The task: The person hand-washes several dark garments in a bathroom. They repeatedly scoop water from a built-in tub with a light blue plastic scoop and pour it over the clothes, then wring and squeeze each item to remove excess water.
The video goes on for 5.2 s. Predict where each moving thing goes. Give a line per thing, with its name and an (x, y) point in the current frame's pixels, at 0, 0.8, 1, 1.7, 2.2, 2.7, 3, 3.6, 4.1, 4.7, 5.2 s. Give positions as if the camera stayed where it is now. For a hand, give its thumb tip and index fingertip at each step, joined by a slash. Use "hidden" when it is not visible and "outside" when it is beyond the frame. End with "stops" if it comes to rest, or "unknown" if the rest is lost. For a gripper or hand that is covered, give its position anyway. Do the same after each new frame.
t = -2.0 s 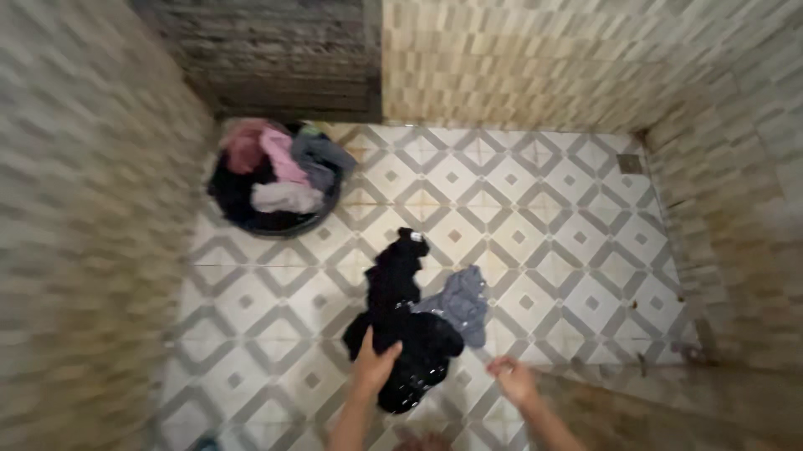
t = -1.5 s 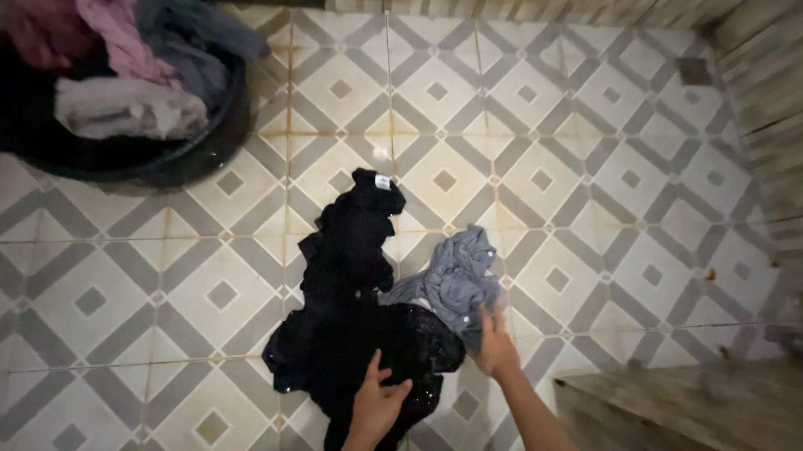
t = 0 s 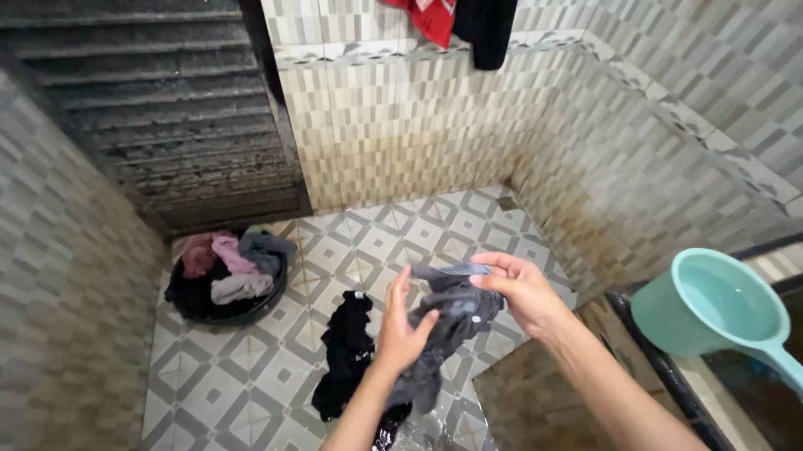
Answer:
gray-blue striped garment: (449, 313) (470, 304) (467, 306) (482, 326) (495, 342) (454, 341) (430, 330) (463, 325) (500, 349) (476, 344) (422, 339)
light blue plastic scoop: (711, 307) (711, 307) (711, 307) (711, 307) (635, 246) (490, 180) (452, 215) (718, 205) outside (695, 210) (463, 191)
left hand: (434, 314)/(407, 271) (487, 271)/(471, 206) (500, 243)/(484, 244) (521, 282)/(508, 281) (533, 301)/(523, 300) (475, 288)/(473, 274) (455, 289)/(452, 280) (482, 281)/(480, 274) (537, 290)/(525, 288) (517, 285)/(505, 283) (453, 281)/(451, 282)
right hand: (477, 281)/(472, 260) (494, 237)/(495, 231) (498, 240)/(501, 223) (613, 273)/(633, 259) (648, 302)/(623, 311) (485, 222)/(489, 224) (463, 254)/(482, 260) (685, 286)/(710, 279) outside (702, 267)/(663, 276) (460, 231)/(454, 247)

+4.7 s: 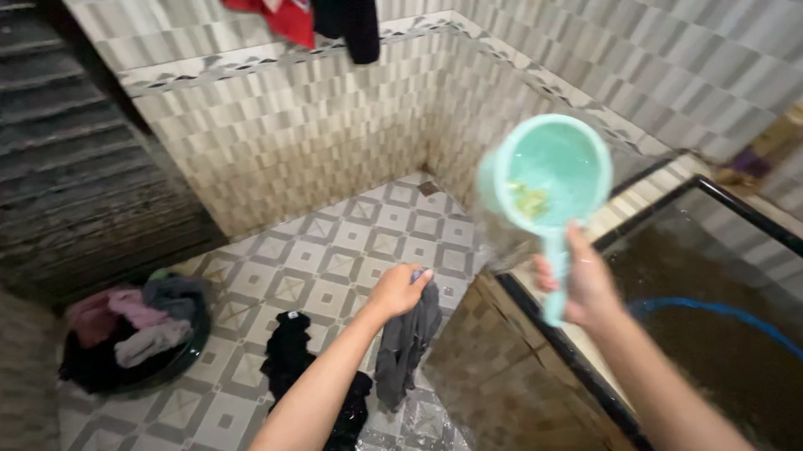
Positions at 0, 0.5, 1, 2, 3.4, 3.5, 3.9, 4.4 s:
gray-blue striped garment: (406, 341) (358, 348) (345, 343) (432, 335) (351, 340) (351, 332) (344, 319) (372, 325)
light blue plastic scoop: (550, 175) (347, 198) (322, 228) (718, 345) (315, 227) (312, 231) (316, 238) (364, 225)
left hand: (430, 275)/(422, 274) (376, 284)/(377, 285) (358, 298)/(346, 293) (442, 286)/(435, 281) (360, 308)/(359, 305) (354, 309)/(355, 304) (337, 293)/(333, 293) (385, 288)/(379, 284)
right hand: (573, 223)/(545, 239) (361, 236)/(361, 253) (351, 270)/(365, 263) (701, 378)/(723, 388) (332, 262)/(339, 269) (333, 270)/(341, 270) (344, 275)/(358, 264) (416, 262)/(415, 251)

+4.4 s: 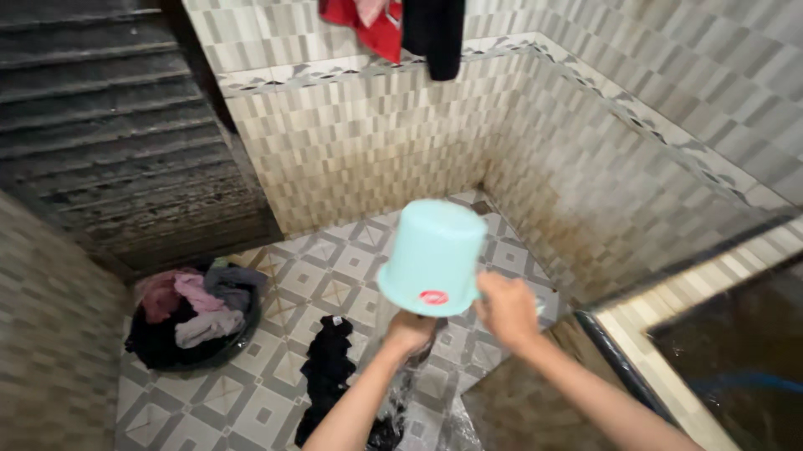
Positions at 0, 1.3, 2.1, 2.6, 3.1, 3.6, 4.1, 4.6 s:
gray-blue striped garment: (414, 351) (448, 357) (397, 340) (396, 362) (430, 372) (451, 354) (486, 298) (430, 334)
light blue plastic scoop: (433, 257) (689, 226) (395, 256) (570, 224) (668, 319) (675, 311) stops
left hand: (432, 315)/(426, 308) (484, 309)/(483, 285) (400, 322)/(396, 321) (397, 313)/(396, 312) (441, 302)/(442, 303) (453, 366)/(406, 303) (422, 355)/(416, 332) (437, 342)/(418, 303)
right hand: (476, 299)/(476, 288) (697, 274)/(661, 283) (410, 299)/(419, 304) (600, 283)/(627, 267) (692, 347)/(747, 324) (460, 289)/(462, 320) (521, 220)/(515, 259) (429, 359)/(423, 292)

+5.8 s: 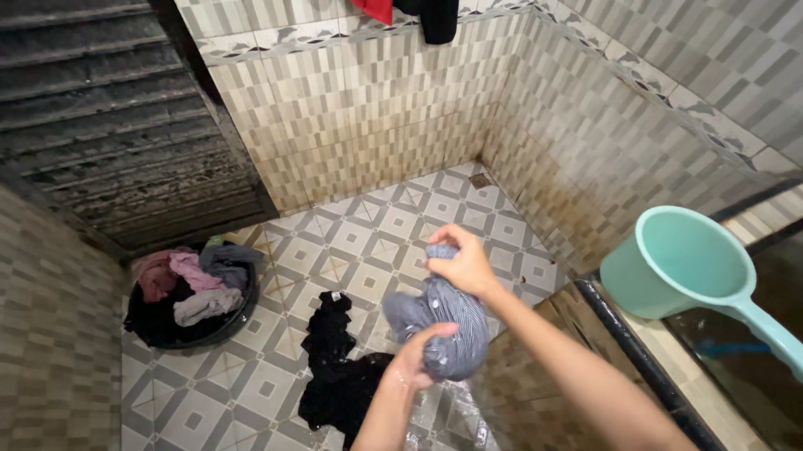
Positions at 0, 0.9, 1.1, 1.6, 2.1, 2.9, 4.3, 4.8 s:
gray-blue striped garment: (445, 323) (458, 306) (445, 306) (463, 303) (457, 309) (464, 290) (278, 303) (199, 280)
left hand: (442, 321)/(460, 325) (487, 331)/(471, 318) (471, 338)/(453, 331) (465, 321)/(482, 311) (486, 349)/(477, 335) (466, 315)/(470, 309) (273, 425)/(250, 414) outside
right hand: (428, 259)/(433, 243) (447, 281)/(446, 263) (435, 294)/(455, 263) (528, 278)/(443, 272) (444, 285)/(446, 268) (521, 268)/(457, 274) (252, 290)/(263, 274) (346, 353)/(354, 351)

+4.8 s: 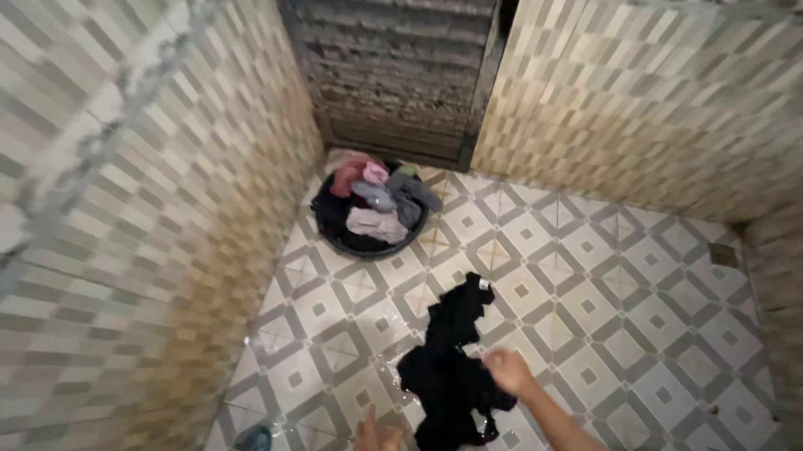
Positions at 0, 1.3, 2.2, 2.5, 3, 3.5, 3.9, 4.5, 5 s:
light blue plastic scoop: outside outside outside outside outside outside outside (713, 283) (702, 269)
small black garment: hidden (504, 412) (606, 403) (648, 449) outside outside (702, 416) (594, 347) (642, 362)
left hand: (394, 418)/(395, 414) (457, 389)/(453, 398) (604, 378)/(617, 389) (668, 419)/(672, 432) outside outside (729, 384)/(732, 389) (625, 321)/(621, 311) (681, 342)/(650, 333)
right hand: (480, 354)/(486, 355) (501, 396)/(502, 393) (639, 440)/(646, 436) outside outside outside outside (685, 336)/(688, 350) (615, 360)/(676, 333)

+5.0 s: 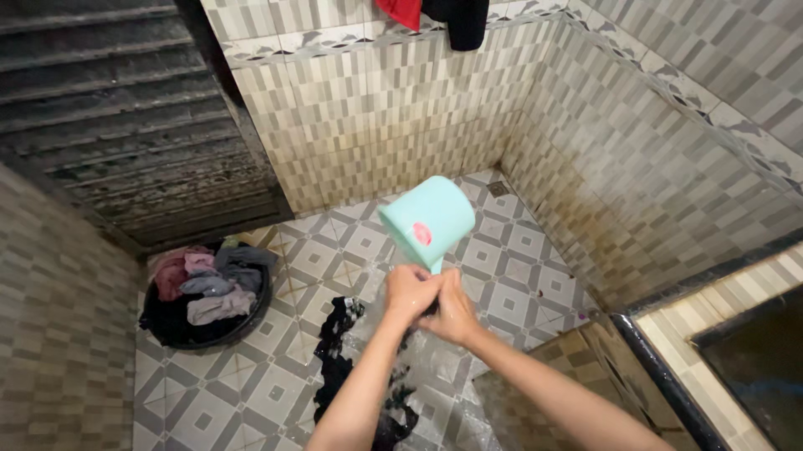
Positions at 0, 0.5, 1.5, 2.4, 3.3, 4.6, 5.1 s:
light blue plastic scoop: (427, 219) (503, 109) outside (492, 203) (372, 261) outside (704, 317)
small black garment: (430, 306) (450, 239) (483, 307) (434, 332) (375, 322) (506, 302) (512, 306)
left hand: (443, 276)/(429, 280) (426, 303)/(425, 300) (498, 294)/(474, 266) (451, 302)/(437, 289) (383, 327)/(375, 327) (526, 288)/(504, 273) (507, 312)/(505, 282)
right hand: (415, 315)/(438, 271) (463, 217)/(483, 189) outside (492, 260)/(482, 279) (398, 310)/(420, 305) outside (733, 376)/(728, 392)

